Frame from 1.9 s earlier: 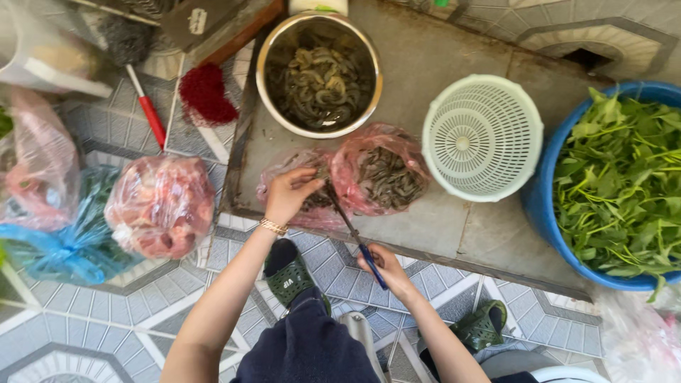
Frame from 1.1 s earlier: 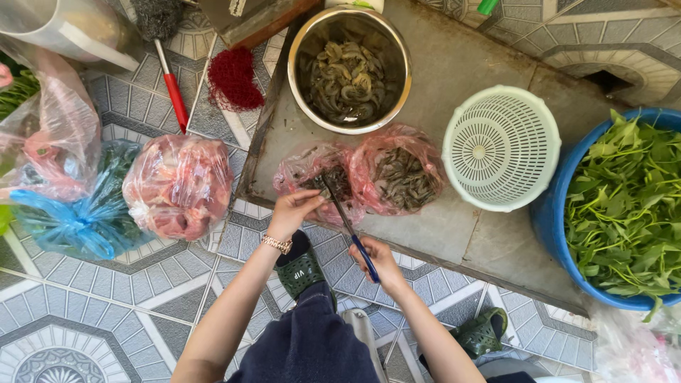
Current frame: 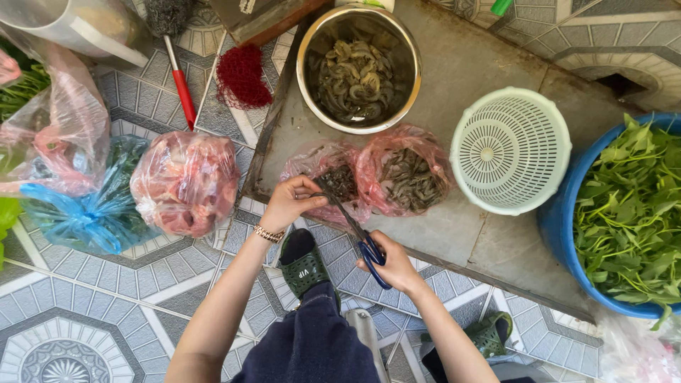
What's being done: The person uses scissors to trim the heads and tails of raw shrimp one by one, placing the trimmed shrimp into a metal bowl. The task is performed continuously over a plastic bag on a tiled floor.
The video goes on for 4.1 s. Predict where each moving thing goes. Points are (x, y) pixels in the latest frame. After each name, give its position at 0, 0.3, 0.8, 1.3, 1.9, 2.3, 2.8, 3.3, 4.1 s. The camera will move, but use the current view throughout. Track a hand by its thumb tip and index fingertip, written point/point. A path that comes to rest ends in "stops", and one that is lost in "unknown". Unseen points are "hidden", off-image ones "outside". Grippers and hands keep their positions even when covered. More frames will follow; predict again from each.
blue-handled scissors: (360, 233) (356, 231) (364, 232) (355, 240) (359, 245) (386, 232) (363, 232) (363, 230) (361, 227)
raw grey shrimp: hidden hidden hidden hidden hidden (342, 176) (324, 192) (322, 193) (314, 192)
left hand: (321, 201)/(317, 194) (320, 204)/(320, 195) (323, 198)/(318, 189) (399, 174)/(403, 173) (391, 190)/(392, 183) (329, 171)/(337, 166) (324, 197)/(328, 191) (325, 202)/(326, 192) (323, 202)/(323, 193)
right hand: (354, 264)/(367, 247) (349, 269)/(369, 237) (361, 250)/(371, 249) (359, 257)/(369, 258) (362, 261)/(373, 262) (390, 253)/(384, 256) (363, 252)/(359, 247) (362, 247)/(367, 252) (356, 268)/(375, 229)

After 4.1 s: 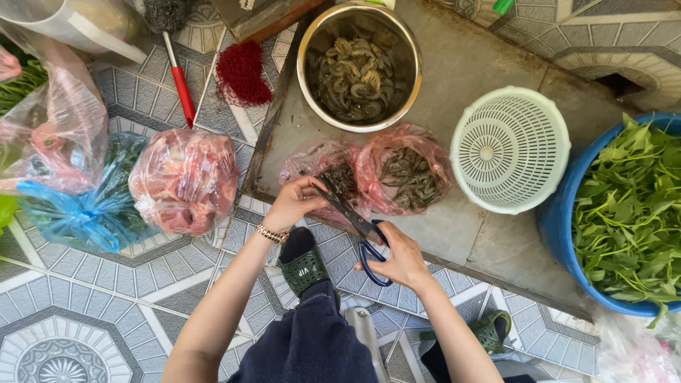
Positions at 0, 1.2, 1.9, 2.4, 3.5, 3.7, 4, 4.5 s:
blue-handled scissors: (363, 227) (367, 231) (361, 257) (376, 241) (361, 234) (357, 231) (357, 228) (352, 231)
raw grey shrimp: (316, 191) (322, 159) hidden hidden hidden hidden hidden hidden
raw grey shrimp: hidden hidden hidden (389, 175) (313, 183) (311, 191) (313, 190) (318, 185)
left hand: (325, 202)/(325, 192) (332, 166)/(326, 157) (419, 212)/(418, 211) (393, 179)/(392, 176) (314, 188)/(315, 182) (314, 196)/(316, 193) (318, 197)/(316, 186) (320, 194)/(322, 188)
right hand: (358, 268)/(377, 229) (361, 248)/(372, 250) (356, 264)/(363, 247) (373, 256)/(373, 255) (365, 267)/(360, 253) (357, 259)/(357, 249) (357, 251)/(358, 250) (346, 257)/(351, 246)

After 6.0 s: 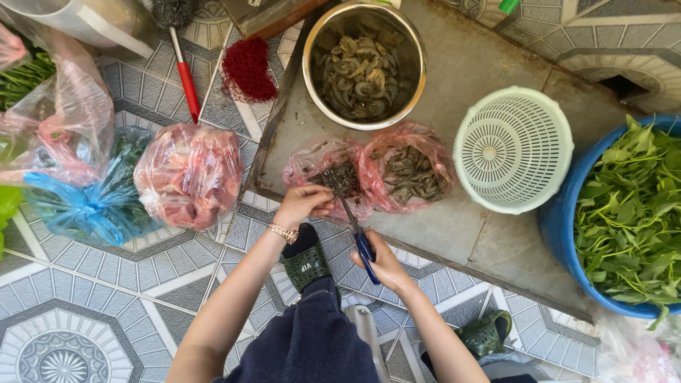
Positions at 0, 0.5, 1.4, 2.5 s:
blue-handled scissors: (356, 229) (367, 226) (364, 229) (372, 222)
raw grey shrimp: (327, 197) (320, 190) (318, 188) (326, 181)
left hand: (327, 195)/(331, 193) (321, 198)/(323, 190) (326, 196)/(322, 190) (329, 184)/(324, 179)
right hand: (351, 255)/(358, 245) (361, 256)/(373, 235) (358, 260)/(376, 242) (363, 243)/(375, 242)

